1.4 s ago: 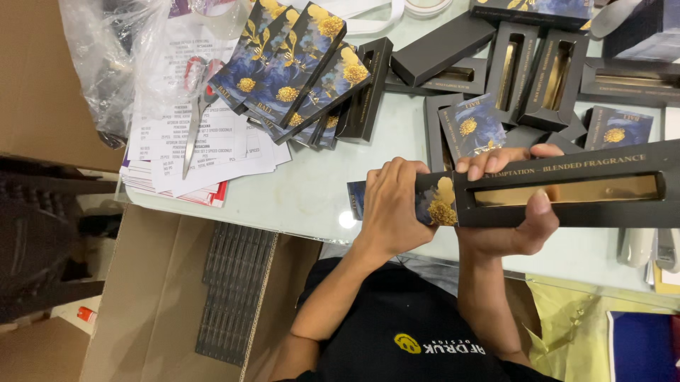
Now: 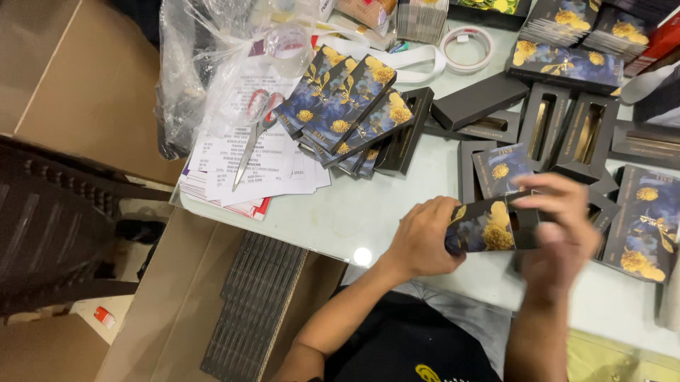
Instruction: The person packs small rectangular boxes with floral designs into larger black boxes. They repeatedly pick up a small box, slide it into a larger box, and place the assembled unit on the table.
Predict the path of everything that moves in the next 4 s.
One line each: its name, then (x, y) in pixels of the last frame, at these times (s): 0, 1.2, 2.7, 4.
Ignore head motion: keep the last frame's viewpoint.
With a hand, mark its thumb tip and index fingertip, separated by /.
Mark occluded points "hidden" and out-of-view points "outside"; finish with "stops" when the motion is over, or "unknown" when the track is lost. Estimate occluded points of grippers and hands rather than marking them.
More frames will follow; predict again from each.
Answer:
blue floral box sleeve: (480, 226) (414, 198) (430, 179) (430, 179)
blue floral box sleeve: (644, 223) (644, 223) (498, 206) (444, 216)
left hand: (462, 248)/(457, 212) (419, 227)/(395, 178) (483, 254)/(488, 201) (447, 202)/(446, 209)
right hand: (547, 227)/(519, 207) (609, 205)/(637, 188) (476, 255)/(512, 204) (448, 244)/(458, 221)

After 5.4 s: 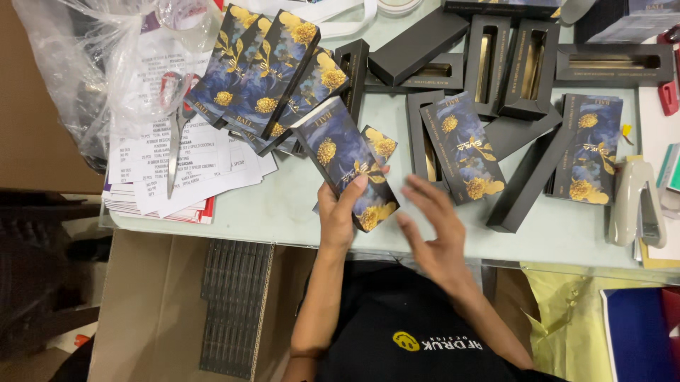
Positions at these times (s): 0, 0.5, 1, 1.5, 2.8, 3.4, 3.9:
blue floral box sleeve: (345, 164) (350, 174) (367, 186) (398, 207) (359, 186) (414, 218) (347, 175)
black window box: (531, 177) (563, 189) (645, 181) (556, 140) (437, 201) (591, 139) (562, 146)
left hand: (374, 176)/(373, 161) (371, 190)/(358, 166) (386, 196)/(373, 172) (409, 226)/(401, 200) (371, 199)/(370, 178) (419, 237)/(418, 207) (361, 172)/(340, 152)
right hand: (400, 215)/(404, 188) (545, 191)/(595, 176) (664, 211)/(629, 155) (588, 155)/(521, 130) (458, 205)/(431, 165) (555, 161)/(539, 111) (516, 173)/(508, 118)

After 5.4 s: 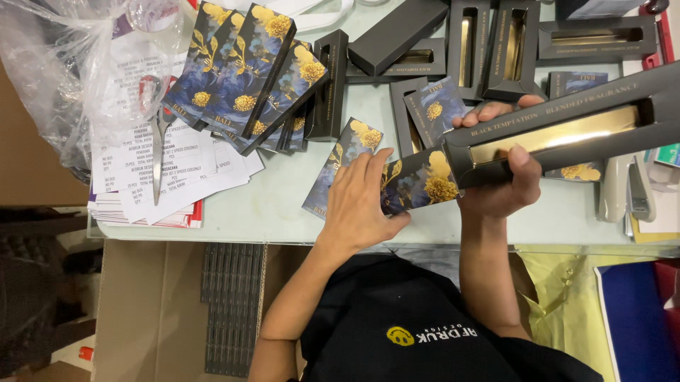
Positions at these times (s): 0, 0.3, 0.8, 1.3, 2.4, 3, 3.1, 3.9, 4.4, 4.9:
blue floral box sleeve: (404, 185) (412, 188) (419, 191) (420, 194) (413, 196) (410, 190) (416, 200) (453, 185) (460, 205) (450, 209)
black window box: (563, 129) (566, 138) (574, 151) (578, 167) (567, 168) (541, 161) (541, 174) (539, 174) hidden hidden
left hand: (402, 217)/(389, 150) (415, 217)/(396, 163) (426, 222)/(402, 173) (427, 221)/(400, 172) (434, 217)/(418, 173) (429, 213)/(416, 169) (435, 226)/(422, 178) (401, 213)/(394, 179) (401, 221)/(405, 182) (386, 163)/(408, 166)
right hand: (518, 149)/(526, 95) (521, 161)/(531, 108) (533, 169)/(540, 117) (534, 182)/(543, 131) (525, 189)/(520, 140) (666, 193)/outside outside/(639, 139) (613, 160)/(577, 136) (516, 192)/(485, 153) (511, 200)/(497, 162)

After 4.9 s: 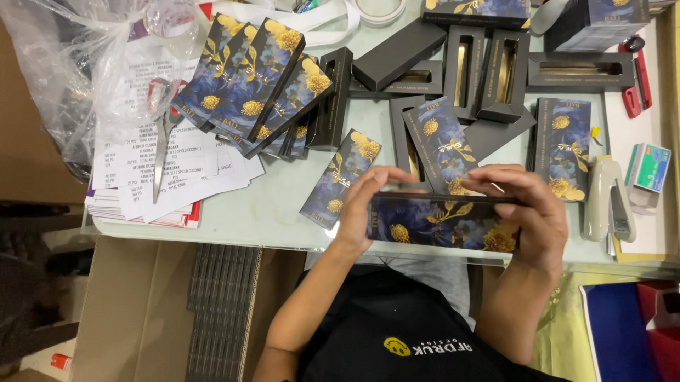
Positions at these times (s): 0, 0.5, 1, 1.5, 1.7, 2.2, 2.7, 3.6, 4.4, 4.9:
blue floral box sleeve: (446, 221) (426, 216) (439, 216) (441, 217) (351, 89) (237, 65) (229, 56) (219, 68) stops
blue floral box sleeve: (563, 149) (563, 149) (563, 149) (563, 149) (563, 149) (563, 149) (573, 137) (605, 126) (420, 171) (408, 182)
left hand: (387, 175)/(407, 179) (376, 181)/(397, 195) (413, 244)/(417, 182) (423, 227)/(418, 187) (339, 153)/(284, 61) (275, 123)/(235, 44) (297, 104)/(246, 46) (355, 185)/(348, 151) (433, 225)/(422, 144) (428, 209)/(410, 175)
right hand: (503, 215)/(492, 179) (452, 194)/(446, 170) (452, 178)/(446, 160) (480, 191)/(467, 137) (556, 168)/(548, 124) (615, 176)/(613, 149) (539, 164)/(566, 158) (555, 160)/(639, 148) (418, 235)/(433, 182) (423, 223)/(431, 187)

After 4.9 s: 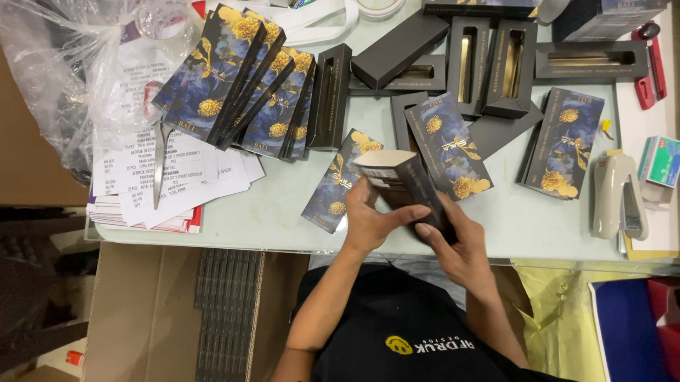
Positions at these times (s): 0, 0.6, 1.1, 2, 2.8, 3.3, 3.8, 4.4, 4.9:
blue floral box sleeve: (404, 191) (381, 205) (410, 189) (388, 221) (351, 208) (349, 212) (351, 210) (413, 246) (395, 236)
black window box: (406, 125) (406, 125) (406, 125) (406, 125) (406, 125) (415, 153) (416, 204) (504, 185) (493, 124)
blue floral box sleeve: (448, 146) (448, 146) (448, 146) (448, 146) (459, 138) (477, 114) stops
left hand: (427, 213)/(408, 177) (355, 180)/(350, 173) (415, 208)/(410, 195) (389, 224)/(385, 189) (369, 208)/(352, 181) (365, 211)/(353, 187) (365, 206)/(361, 194) (419, 250)/(424, 220) (409, 250)/(403, 234)
right hand: (423, 226)/(430, 190) (406, 233)/(406, 234) (434, 216)/(432, 216) (444, 210)/(439, 193) (445, 175)/(465, 146) (415, 179)/(434, 147) (436, 220)/(446, 178) (506, 211)/(489, 146) (562, 160)/(511, 103)

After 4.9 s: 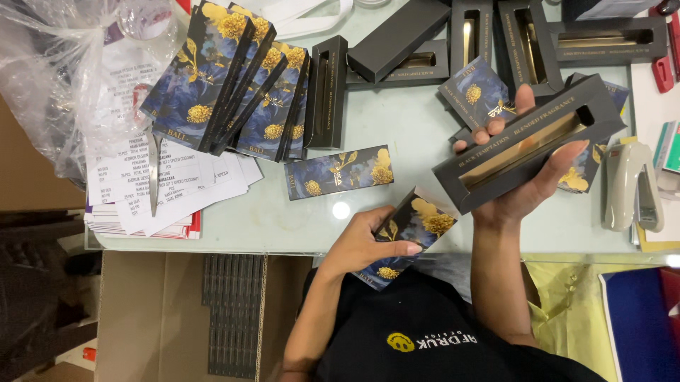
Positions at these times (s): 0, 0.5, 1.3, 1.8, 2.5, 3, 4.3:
blue floral box sleeve: (404, 240) (408, 241) (415, 232) (424, 218) (421, 215) (428, 206) (442, 203)
black window box: (528, 143) (508, 134) (540, 111) (549, 123) (562, 131) (599, 119) (522, 159)
left hand: (417, 249)/(410, 231) (420, 246)/(413, 235) (430, 236)/(420, 224) (441, 240)/(410, 179) (434, 241)/(418, 180) (368, 196)/(387, 193) (378, 210)/(392, 200)
right hand: (581, 150)/(524, 90) (574, 155)/(503, 98) (528, 160)/(472, 135) (532, 159)/(479, 130) (505, 174)/(469, 145) (546, 158)/(509, 128) (536, 160)/(496, 159)

